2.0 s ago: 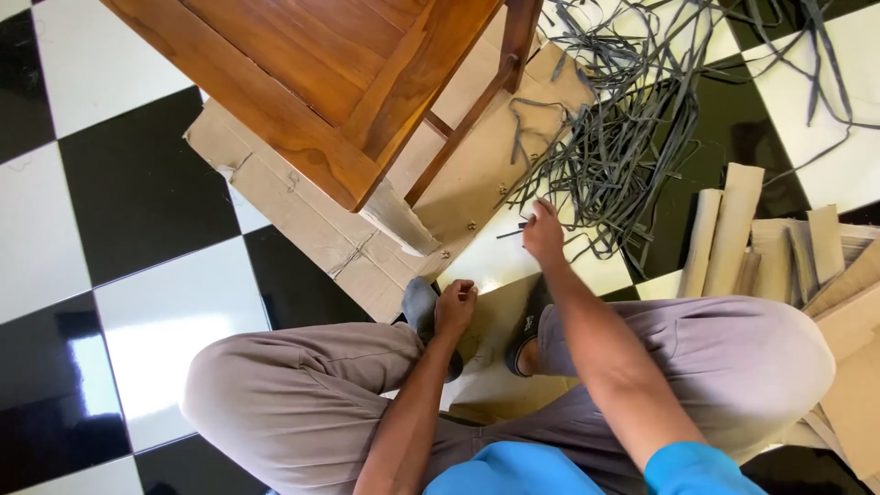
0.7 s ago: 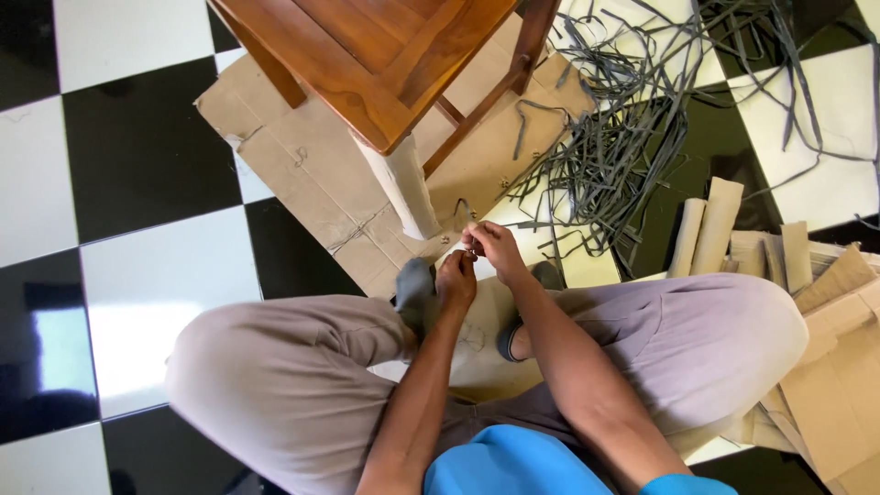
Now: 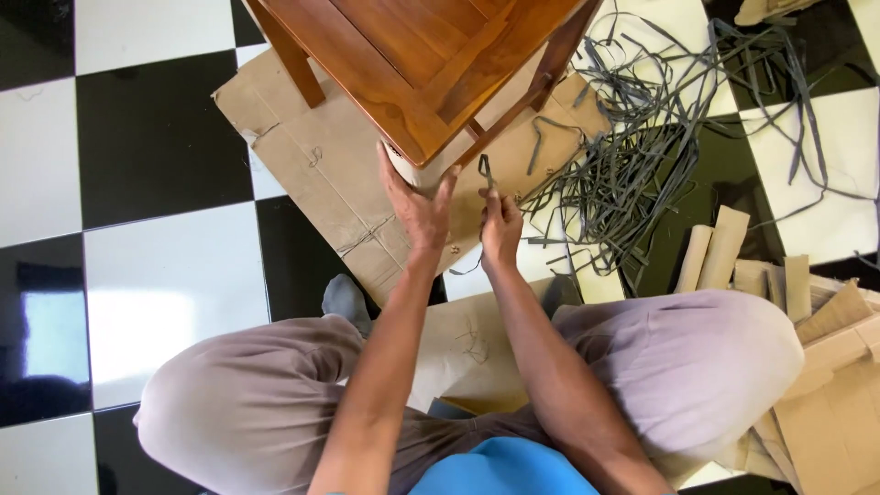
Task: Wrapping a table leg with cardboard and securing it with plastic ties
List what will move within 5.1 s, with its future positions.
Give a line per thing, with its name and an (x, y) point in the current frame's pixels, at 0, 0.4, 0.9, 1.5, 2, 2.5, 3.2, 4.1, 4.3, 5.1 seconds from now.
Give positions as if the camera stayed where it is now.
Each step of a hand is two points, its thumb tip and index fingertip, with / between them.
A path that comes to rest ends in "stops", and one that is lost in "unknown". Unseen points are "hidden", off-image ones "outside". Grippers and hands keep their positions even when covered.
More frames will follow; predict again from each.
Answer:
black plastic tie: (490, 193) (483, 191) (479, 155) (440, 171) (403, 187) (405, 188) (412, 183) (417, 192) stops
left hand: (459, 169)/(379, 150) (467, 168)/(396, 137) (464, 166)/(409, 149) (443, 184)/(410, 150) (414, 206)/(402, 144) (402, 181)/(396, 175) (414, 182)/(413, 188) (420, 196)/(418, 198) (421, 198)/(419, 203) (421, 209)/(419, 211)
right hand: (493, 190)/(482, 196) (488, 197)/(477, 195) (465, 149)/(466, 143) (405, 201)/(421, 145) (415, 201)/(426, 141) (416, 197)/(431, 138) (445, 175)/(456, 169) (426, 190)/(428, 191) (421, 189)/(422, 195) (411, 194)/(416, 194)

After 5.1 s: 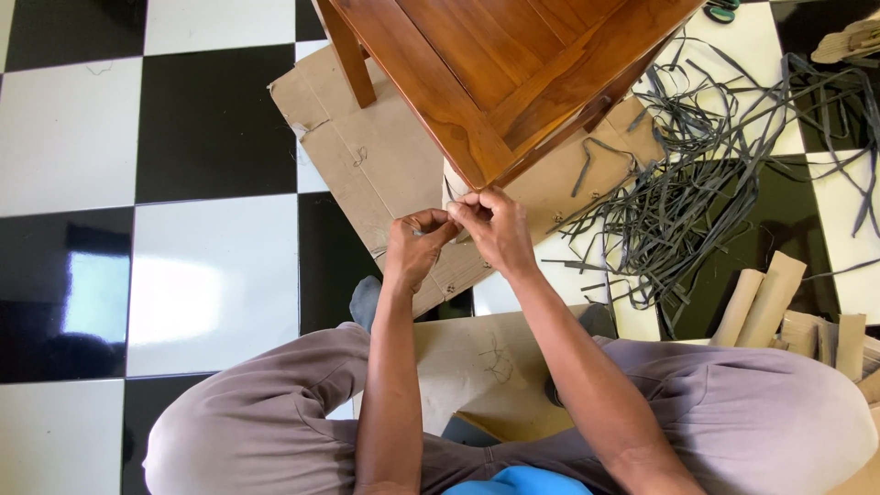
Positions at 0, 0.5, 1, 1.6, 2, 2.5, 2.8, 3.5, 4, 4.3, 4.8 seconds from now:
left hand: (460, 223)/(456, 225) (453, 228)/(457, 214) (458, 221)/(454, 205) (454, 228)/(457, 226) (455, 209)/(455, 219) (449, 203)/(455, 205) (443, 205)/(450, 201) (456, 212)/(452, 230) (427, 189)/(432, 217) (410, 181)/(429, 202) (384, 180)/(405, 200)
right hand: (450, 206)/(454, 207) (466, 210)/(466, 216) (473, 224)/(478, 227) (475, 215)/(469, 216) (466, 213)/(466, 216) (459, 210)/(461, 219) (460, 205)/(466, 219) (464, 211)/(462, 223) (481, 192)/(481, 192) (481, 198)/(478, 207) (499, 196)/(491, 215)

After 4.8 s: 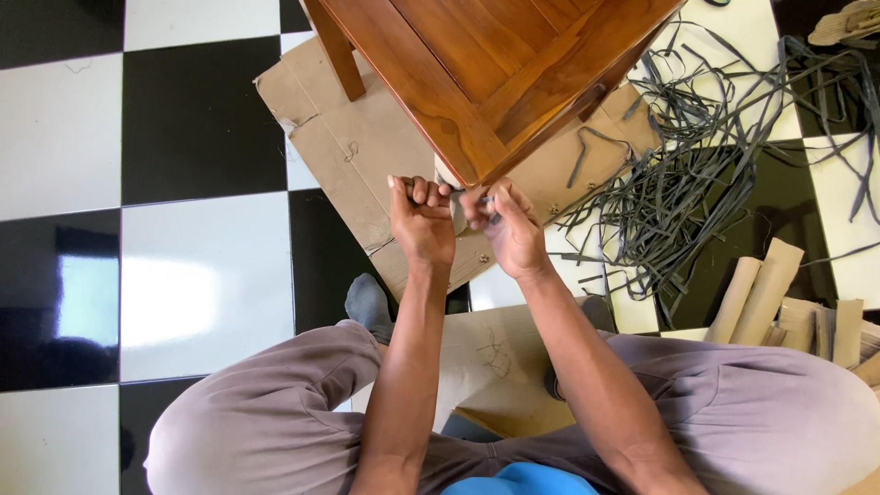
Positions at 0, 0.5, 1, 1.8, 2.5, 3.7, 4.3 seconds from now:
left hand: (382, 175)/(404, 195) (399, 136)/(404, 166) (393, 180)/(406, 182) (453, 188)/(445, 182) (453, 190)/(455, 190) (447, 191)/(450, 190) (450, 197)/(450, 193)
right hand: (499, 190)/(491, 209) (500, 167)/(505, 197) (492, 172)/(496, 195) (468, 199)/(472, 196) (464, 211)/(456, 207) (461, 195)/(457, 190) (460, 195)/(460, 192)

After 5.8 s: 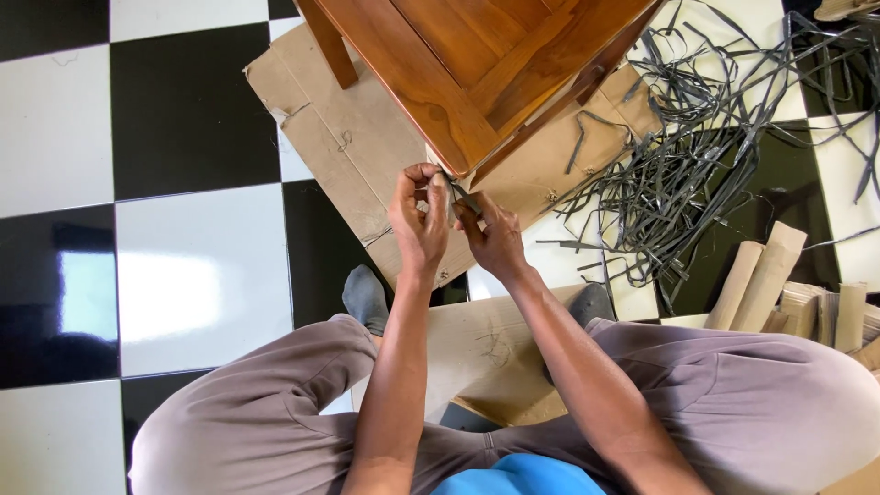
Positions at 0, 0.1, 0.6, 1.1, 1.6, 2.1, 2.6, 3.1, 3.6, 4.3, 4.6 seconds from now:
left hand: (433, 178)/(440, 172) (448, 179)/(442, 174) (448, 176)/(445, 181) (469, 182)/(430, 176) (459, 190)/(448, 195) (461, 200)/(446, 203) (445, 188)/(436, 182) (459, 188)/(452, 189) (452, 185)/(445, 181) (474, 246)/(474, 246) (490, 279)/(487, 279)
right hand: (454, 206)/(460, 218) (455, 209)/(457, 213) (452, 210)/(453, 214) (459, 216)/(462, 221) (467, 225)/(470, 226) (478, 226)/(474, 223) (487, 181)/(497, 152) (474, 186)/(470, 166) (475, 193)/(459, 174) (524, 225)/(523, 219) (561, 258)/(560, 247)

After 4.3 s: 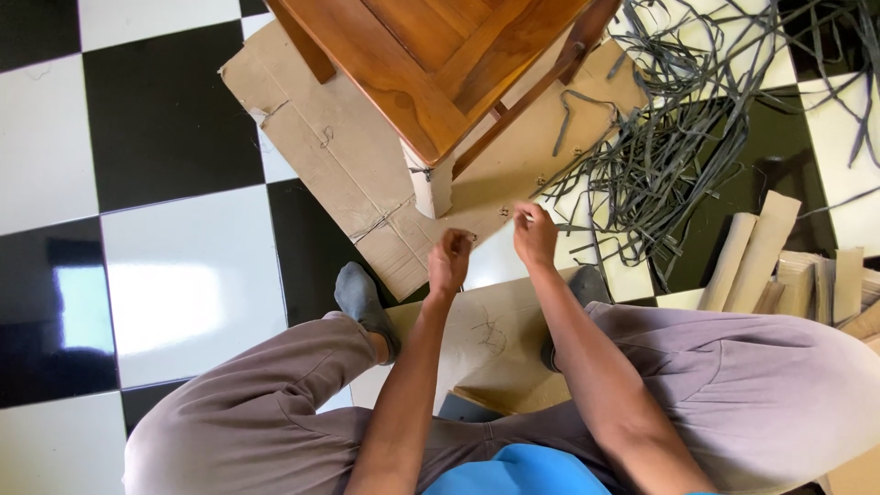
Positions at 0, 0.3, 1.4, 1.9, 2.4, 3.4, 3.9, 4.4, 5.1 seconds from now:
black plastic tie: hidden hidden (583, 250) (545, 258) (480, 263) (506, 261) (509, 191) (469, 170) (397, 171)
left hand: (466, 235)/(467, 235) (486, 268)/(482, 268) (486, 272)/(485, 272) (486, 275)/(485, 273) (469, 250)/(471, 259) (488, 275)/(488, 272) (414, 197)/(417, 195) (420, 146)/(431, 148) (391, 173)/(393, 171)
right hand: (516, 212)/(514, 206) (555, 244)/(555, 232) (552, 256)/(551, 259) (558, 252)/(561, 235) (491, 269)/(478, 262) (530, 219)/(516, 217) (511, 195)/(502, 191) (467, 166)/(473, 169) (473, 172)/(470, 173)

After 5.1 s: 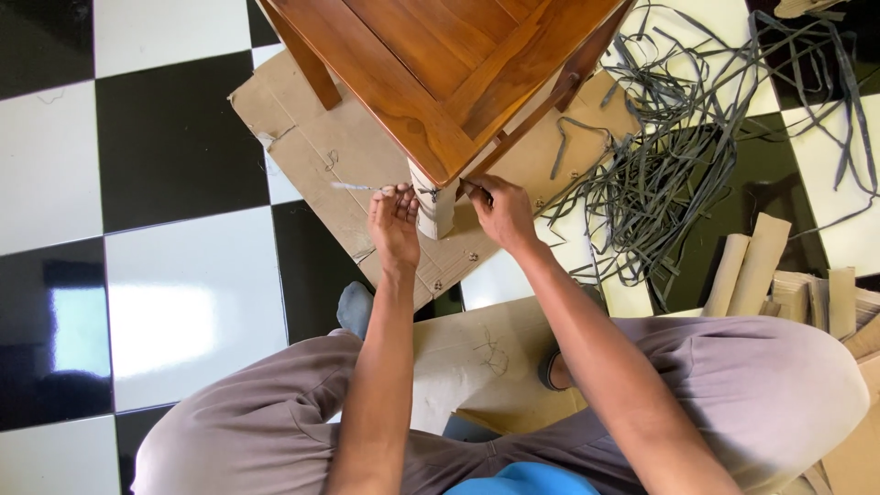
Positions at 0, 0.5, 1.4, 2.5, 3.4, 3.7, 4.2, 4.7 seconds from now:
black plastic tie: (396, 188) (430, 219) (437, 226) (439, 224) (435, 224) (437, 223) (434, 227) (433, 219)
left hand: (390, 190)/(392, 188) (410, 211)/(412, 213) (443, 223)/(440, 228) (440, 236)/(438, 230) (430, 219)/(434, 228) stops
right hand: (469, 188)/(466, 189) (454, 212)/(449, 212) (431, 247)/(431, 254) (439, 216)/(442, 217) (445, 230)/(431, 218) (447, 234)/(432, 216) (442, 234)/(426, 218) (444, 227)/(429, 217)

